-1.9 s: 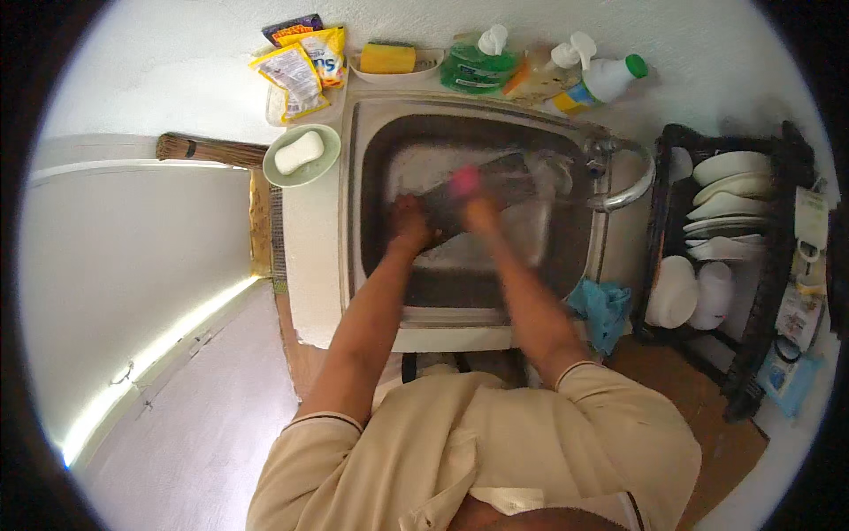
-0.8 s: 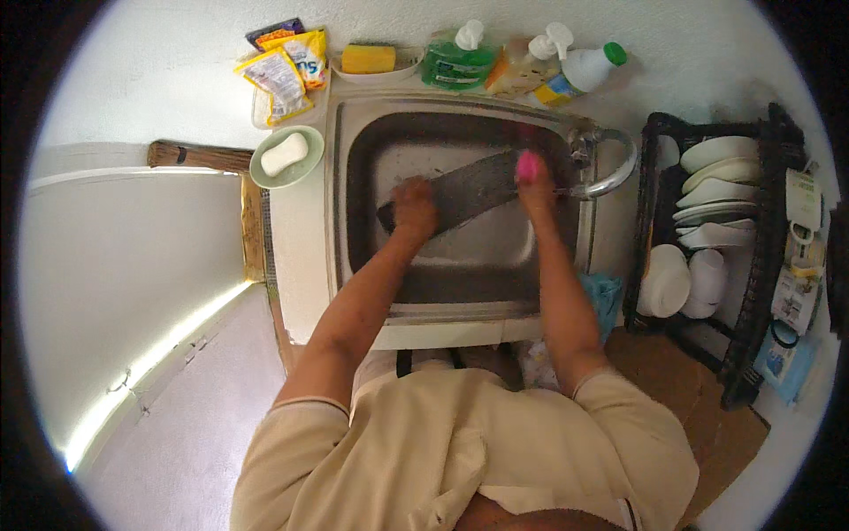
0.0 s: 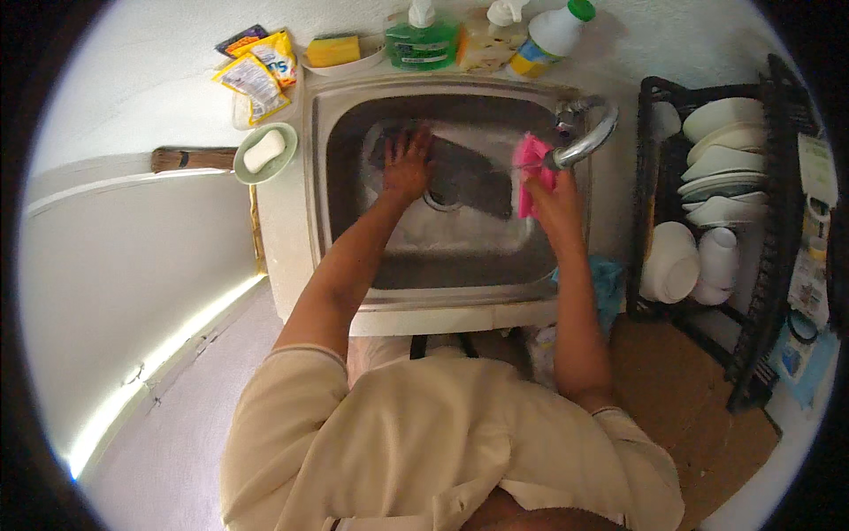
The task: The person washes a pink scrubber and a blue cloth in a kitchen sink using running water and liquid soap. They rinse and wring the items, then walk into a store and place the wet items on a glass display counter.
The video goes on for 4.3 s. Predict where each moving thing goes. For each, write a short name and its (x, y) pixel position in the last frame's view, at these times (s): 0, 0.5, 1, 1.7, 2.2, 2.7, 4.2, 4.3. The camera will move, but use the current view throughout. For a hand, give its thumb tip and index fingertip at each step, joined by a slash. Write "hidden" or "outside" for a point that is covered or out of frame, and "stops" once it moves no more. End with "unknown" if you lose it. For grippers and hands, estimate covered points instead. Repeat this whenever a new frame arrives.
gray scouring cloth: (451, 173) (431, 168) (430, 166) (460, 159) (506, 152) (520, 145) (375, 182) (380, 181)
pink scrub brush: (532, 170) (477, 143) (439, 152) (479, 215) stops
left hand: (434, 167)/(436, 138) (410, 193)/(389, 169) (412, 189)/(388, 161) (458, 144)/(445, 127) (507, 149)/(496, 118) (545, 142)/(532, 135) (354, 161)/(356, 152) (351, 159)/(355, 149)
right hand: (518, 173)/(533, 151) (468, 164)/(468, 138) (464, 158)/(471, 139) (483, 136)/(467, 136) (499, 161)/(488, 154) (522, 152)/(494, 154) (503, 143)/(490, 142) (504, 118)/(482, 115)

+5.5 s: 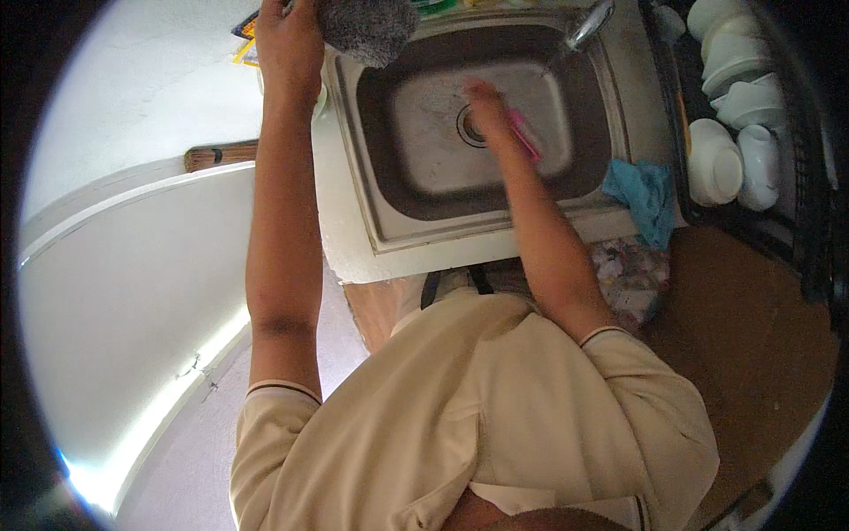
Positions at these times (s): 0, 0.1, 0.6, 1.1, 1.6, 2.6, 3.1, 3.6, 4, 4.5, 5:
gray scouring cloth: (367, 27) (357, 38) (367, 42) (379, 57) (330, 92) (357, 77) (345, 72) (361, 79) (415, 84) (525, 60) (535, 92)
left hand: outside outside outside outside (274, 18)/(274, 14) (310, 19)/(312, 14) (293, 7)/(295, 5) (310, 5)/(308, 3) (402, 40)/(395, 40) (532, 59)/(507, 36) (552, 63)/(539, 41)
right hand: (472, 86)/(467, 83) (517, 77)/(506, 71) (340, 127)/(369, 95) (472, 67)/(464, 65) (331, 284)/(313, 254) (568, 78)/(551, 71) (483, 118)/(474, 114) (468, 86)/(451, 90) (497, 49)/(475, 60) (562, 72)/(513, 68) (548, 82)/(525, 75)

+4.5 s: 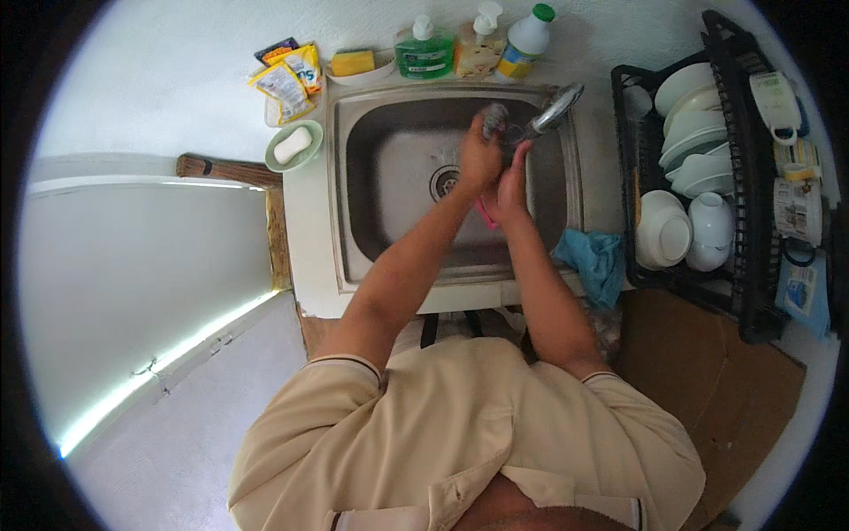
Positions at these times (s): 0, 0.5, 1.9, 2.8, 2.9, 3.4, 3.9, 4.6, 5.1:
gray scouring cloth: (501, 130) (505, 160) (374, 168) (425, 202) (454, 224) (406, 198) (388, 192) (535, 142) (528, 161)
blue cloth: (592, 263) (592, 263) (534, 286) (559, 269) (542, 228) (468, 182) stops
left hand: (507, 130)/(490, 105) (525, 135)/(518, 113) (385, 97)/(389, 102) (480, 185)/(473, 171) (518, 218)/(517, 185) (461, 148)/(444, 134) (417, 144)/(415, 142) (537, 149)/(521, 110) (519, 132)/(508, 99)
right hand: (532, 144)/(490, 136) (518, 152)/(499, 143) (485, 228)/(491, 202) (576, 238)/(592, 238) (568, 197)/(575, 194) (568, 223)/(604, 230) (519, 153)/(518, 135) (548, 163)/(522, 146) (556, 150)/(519, 127)

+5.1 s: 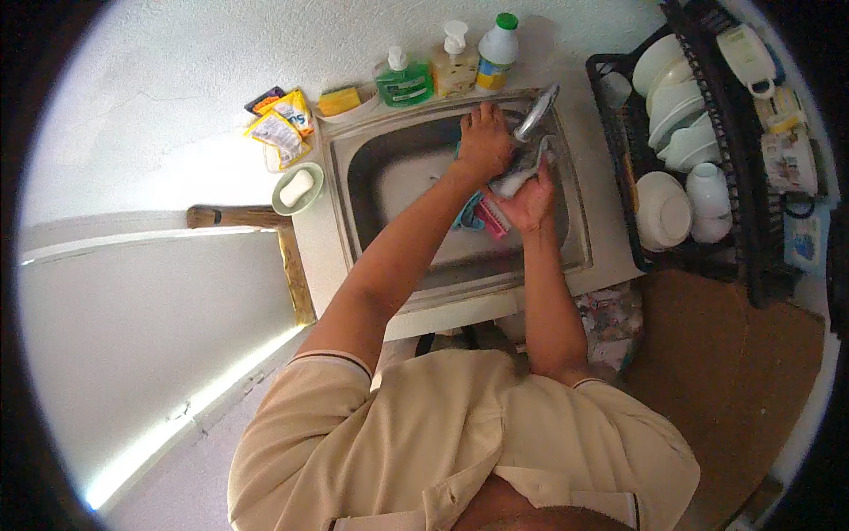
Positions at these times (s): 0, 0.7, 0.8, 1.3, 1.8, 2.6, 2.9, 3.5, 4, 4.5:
gray scouring cloth: (523, 166) (502, 179) (499, 187) (505, 172) (506, 160) (459, 171) (434, 170) (343, 265) (334, 271) (334, 271)
blue cloth: (468, 210) (468, 210) (468, 210) (468, 210) (468, 210) (468, 210) (468, 210) (468, 210) (451, 176) (444, 154)
left hand: (510, 139)/(493, 109) (533, 165)/(536, 144) (541, 182)/(544, 160) (522, 131)/(518, 130) (523, 160)/(501, 155) (456, 163)/(448, 143) (404, 177)/(403, 157) (321, 246)/(299, 229) (473, 169)/(455, 165) (482, 139)/(470, 131)
right hand: (546, 151)/(508, 134) (482, 179)/(473, 172) (473, 198)/(472, 185) (482, 190)/(477, 170) (484, 183)/(479, 172) (446, 218)/(456, 183) (428, 198)/(445, 152) (505, 138)/(494, 134) (473, 129)/(465, 135) (491, 146)/(466, 145)

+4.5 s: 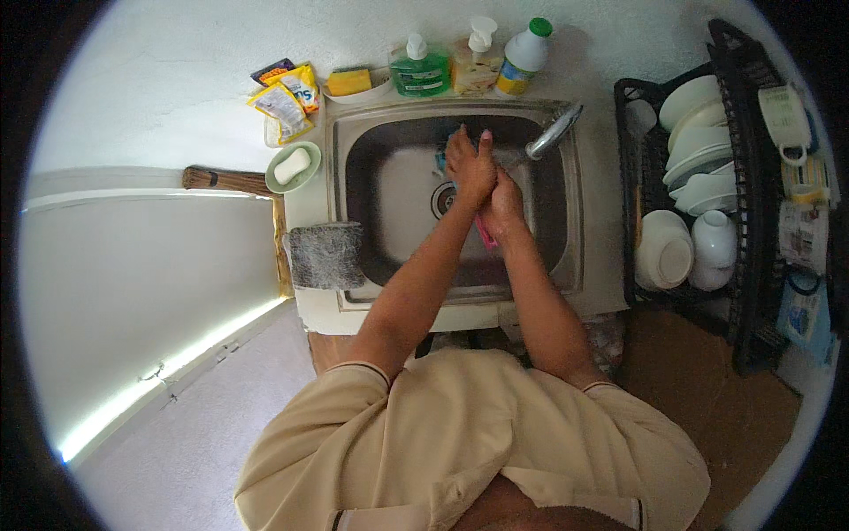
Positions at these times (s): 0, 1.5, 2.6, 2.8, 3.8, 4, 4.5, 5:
blue cloth: (454, 154) (494, 185) (429, 189) (459, 172) (477, 227) (470, 236) (484, 235) (484, 205)
left hand: (496, 145)/(485, 134) (524, 163)/(521, 156) (444, 166)/(436, 161) (436, 145)/(436, 139) (447, 184)/(450, 178) (464, 202)/(458, 187) (429, 213)/(428, 197) (427, 251)/(437, 238)
right hand: (503, 154)/(477, 149) (511, 153)/(492, 153) (470, 168)/(456, 168) (485, 167)/(491, 157) (534, 229)/(541, 215) (532, 241)/(538, 230) (575, 233)/(574, 215) (557, 239)/(551, 225)

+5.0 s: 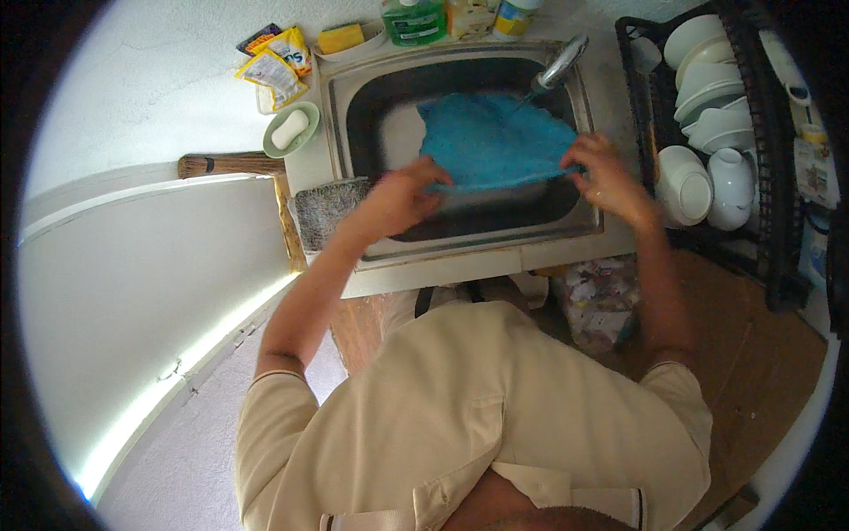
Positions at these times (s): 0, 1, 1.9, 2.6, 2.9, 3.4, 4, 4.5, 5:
blue cloth: (495, 141) (480, 173) stops
green soap pump bottle: (415, 21) (448, 86) (575, 167) (590, 163) (602, 164) (595, 173) (587, 167) (437, 109) (422, 21)
left hand: (438, 199)/(447, 185) (460, 54)/(471, 37) (557, 135)/(551, 135) (584, 119)/(577, 114) (593, 121)/(588, 115) (588, 136)/(578, 129) (562, 117)/(562, 101) (435, 121)/(423, 67) (427, 29)/outside
right hand: (572, 177)/(564, 163) (467, 134)/(487, 74) (559, 198)/(603, 140) (565, 178)/(627, 133) (573, 183)/(638, 137) (561, 201)/(627, 151) (548, 196)/(589, 154) (502, 107)/(462, 111) (472, 66)/(459, 76)

